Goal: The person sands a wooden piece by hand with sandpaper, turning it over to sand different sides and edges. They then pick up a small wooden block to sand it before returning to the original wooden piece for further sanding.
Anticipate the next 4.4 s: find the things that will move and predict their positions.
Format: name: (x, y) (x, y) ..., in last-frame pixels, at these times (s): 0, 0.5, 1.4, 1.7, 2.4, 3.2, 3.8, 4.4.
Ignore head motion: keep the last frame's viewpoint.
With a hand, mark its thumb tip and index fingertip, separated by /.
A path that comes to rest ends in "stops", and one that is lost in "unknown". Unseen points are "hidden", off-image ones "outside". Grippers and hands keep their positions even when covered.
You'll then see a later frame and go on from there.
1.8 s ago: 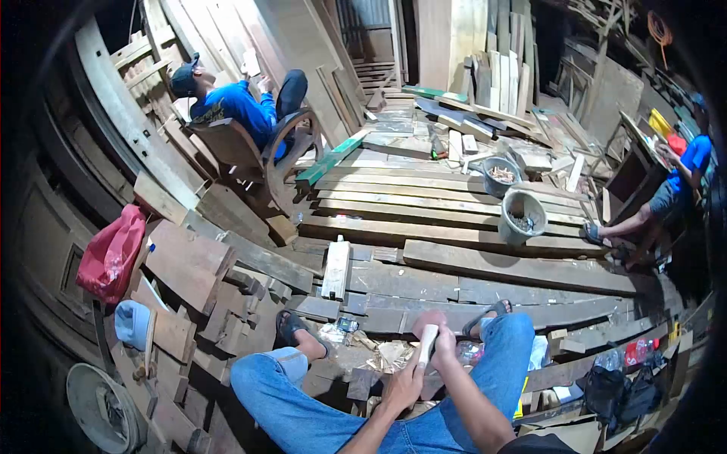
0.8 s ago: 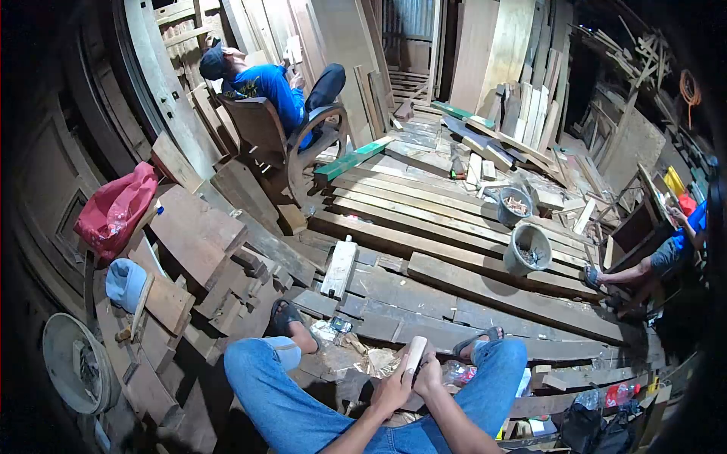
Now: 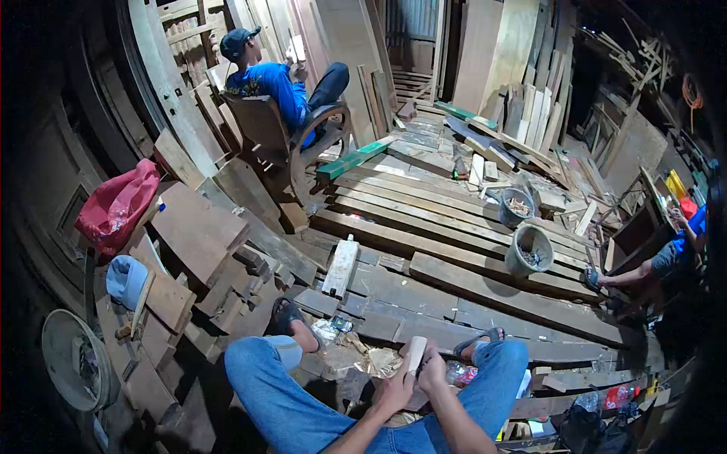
reddish sandpaper sheet: (424, 359) (429, 340) (421, 360) (420, 367) (424, 359) (430, 346) (435, 347) (418, 349)
left hand: (415, 374)/(408, 356) (419, 379)/(416, 358) (415, 379)/(410, 360) (415, 375)/(408, 357) (418, 376)/(414, 360) (417, 374)/(416, 358) (423, 374)/(422, 361) (414, 367)/(408, 374)
right hand: (435, 342)/(419, 340) (440, 342)/(424, 340) (431, 348)/(415, 349) (433, 349)/(417, 349) (431, 349)/(416, 346) (443, 341)/(424, 342) (448, 341)/(434, 341) (438, 343)/(424, 342)

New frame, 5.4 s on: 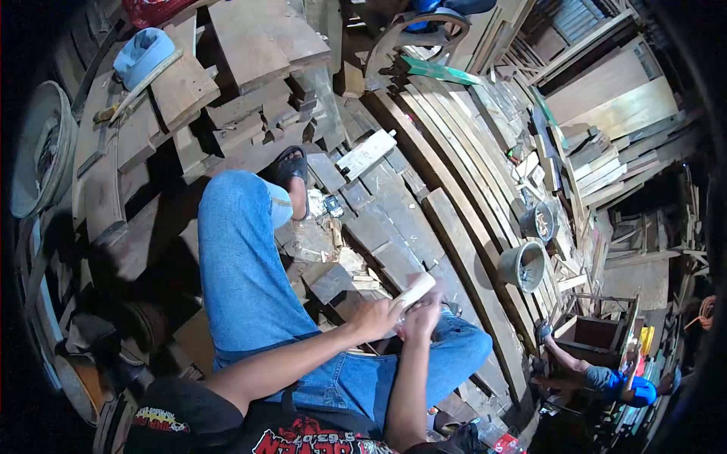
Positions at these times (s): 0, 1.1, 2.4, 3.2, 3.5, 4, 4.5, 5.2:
left hand: (402, 302)/(387, 315) (405, 303)/(394, 318) (401, 299)/(382, 313) (400, 296)/(380, 304) (400, 298)/(381, 304) (402, 298)/(383, 311) (392, 296)/(374, 303) (396, 291)/(374, 300)
right hand: (439, 292)/(426, 286) (438, 287)/(427, 275) (437, 282)/(423, 270) (433, 288)/(420, 276) (436, 287)/(423, 277) (435, 293)/(422, 284) (433, 295)/(420, 290) (424, 294)/(412, 283)

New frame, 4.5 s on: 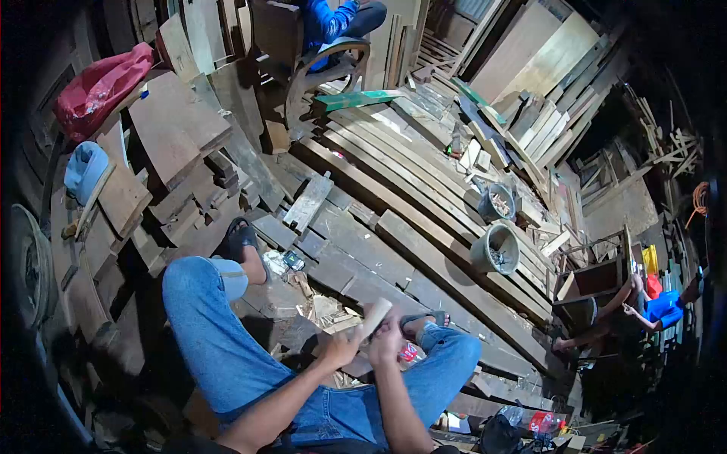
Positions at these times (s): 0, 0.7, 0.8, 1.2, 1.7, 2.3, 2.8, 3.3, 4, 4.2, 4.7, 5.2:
reddish sandpaper sheet: (381, 316) (377, 314) (374, 315) (388, 308) (373, 312) (389, 310) stops
left hand: (359, 328)/(348, 338) (359, 322)/(346, 336) (361, 323)/(349, 339) (360, 328)/(350, 341) (359, 320)/(349, 332) (354, 340)/(348, 333) (388, 362)/(380, 356) (500, 386)/(489, 374) (512, 347)/(500, 347) (513, 336)/(501, 340) (509, 325)/(498, 335) (502, 321)/(493, 336)
right hand: (397, 315)/(383, 314) (388, 316)/(375, 310) (390, 315)/(376, 311) (401, 307)/(386, 306) (378, 316)/(365, 319) (392, 306)/(381, 306) stops

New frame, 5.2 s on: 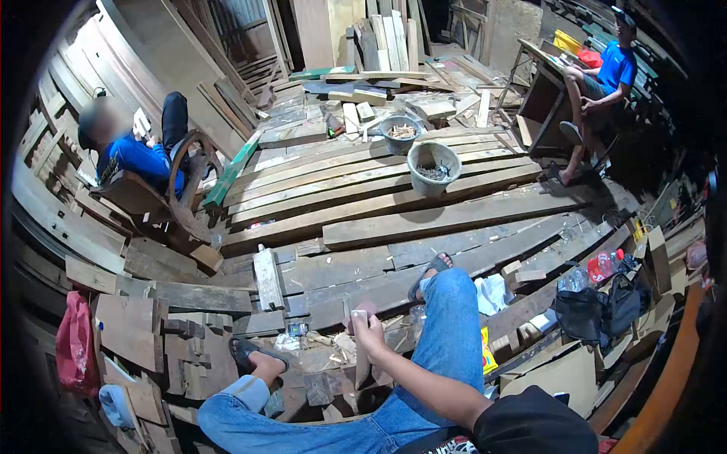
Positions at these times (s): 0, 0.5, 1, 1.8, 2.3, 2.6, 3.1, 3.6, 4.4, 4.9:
pale wooden piece: (361, 348) (362, 348) (368, 344) (355, 345) (352, 349) (348, 347) (351, 346) (359, 345) (358, 345) (344, 345)
reddish sandpaper sheet: (363, 311) (364, 310) (366, 308) (359, 326) (350, 323) (351, 324) (354, 319) (354, 317) (357, 323) (359, 334)
left hand: (266, 346)/(314, 343) (225, 376)/(276, 375) (332, 380)/(330, 374) (359, 373)/(346, 351) (362, 370)/(347, 348) (357, 367)/(342, 346) (358, 367)/(343, 345) (362, 365)/(348, 345) (362, 363)/(351, 345) (352, 361)/(337, 345)
right hand: (355, 312)/(355, 319) (356, 312)/(356, 318) (368, 307)/(363, 307) (358, 310)/(350, 322) (358, 312)/(353, 315) (355, 316)/(350, 318) (364, 315)/(351, 319) (366, 314)/(355, 320) (368, 316)/(357, 322) (361, 325)/(353, 331)

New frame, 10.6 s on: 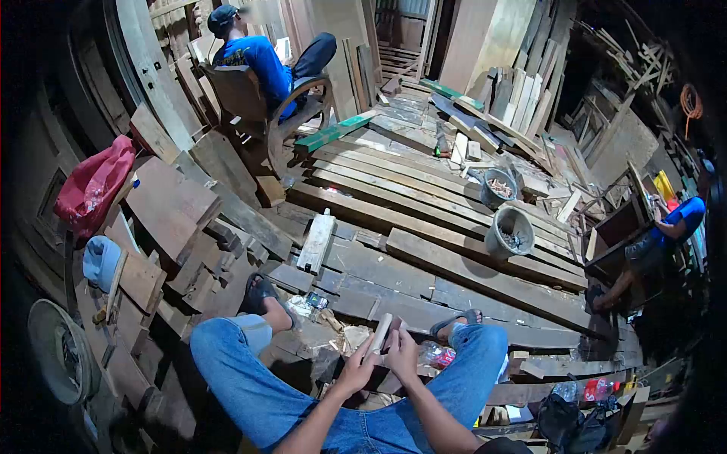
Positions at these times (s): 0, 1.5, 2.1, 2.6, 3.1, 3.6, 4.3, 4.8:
pale wooden piece: (378, 338) (392, 343) (385, 341) (393, 345) stops
reddish sandpaper sheet: (393, 334) (405, 339) (399, 335) (407, 334) stops
left hand: (376, 352)/(374, 335) (388, 361)/(384, 342) (384, 357)/(379, 339) (389, 362)/(386, 340) stops
right hand: (398, 330)/(397, 332) (409, 326)/(407, 325) (406, 329)/(405, 325) (410, 329)/(405, 333) stops

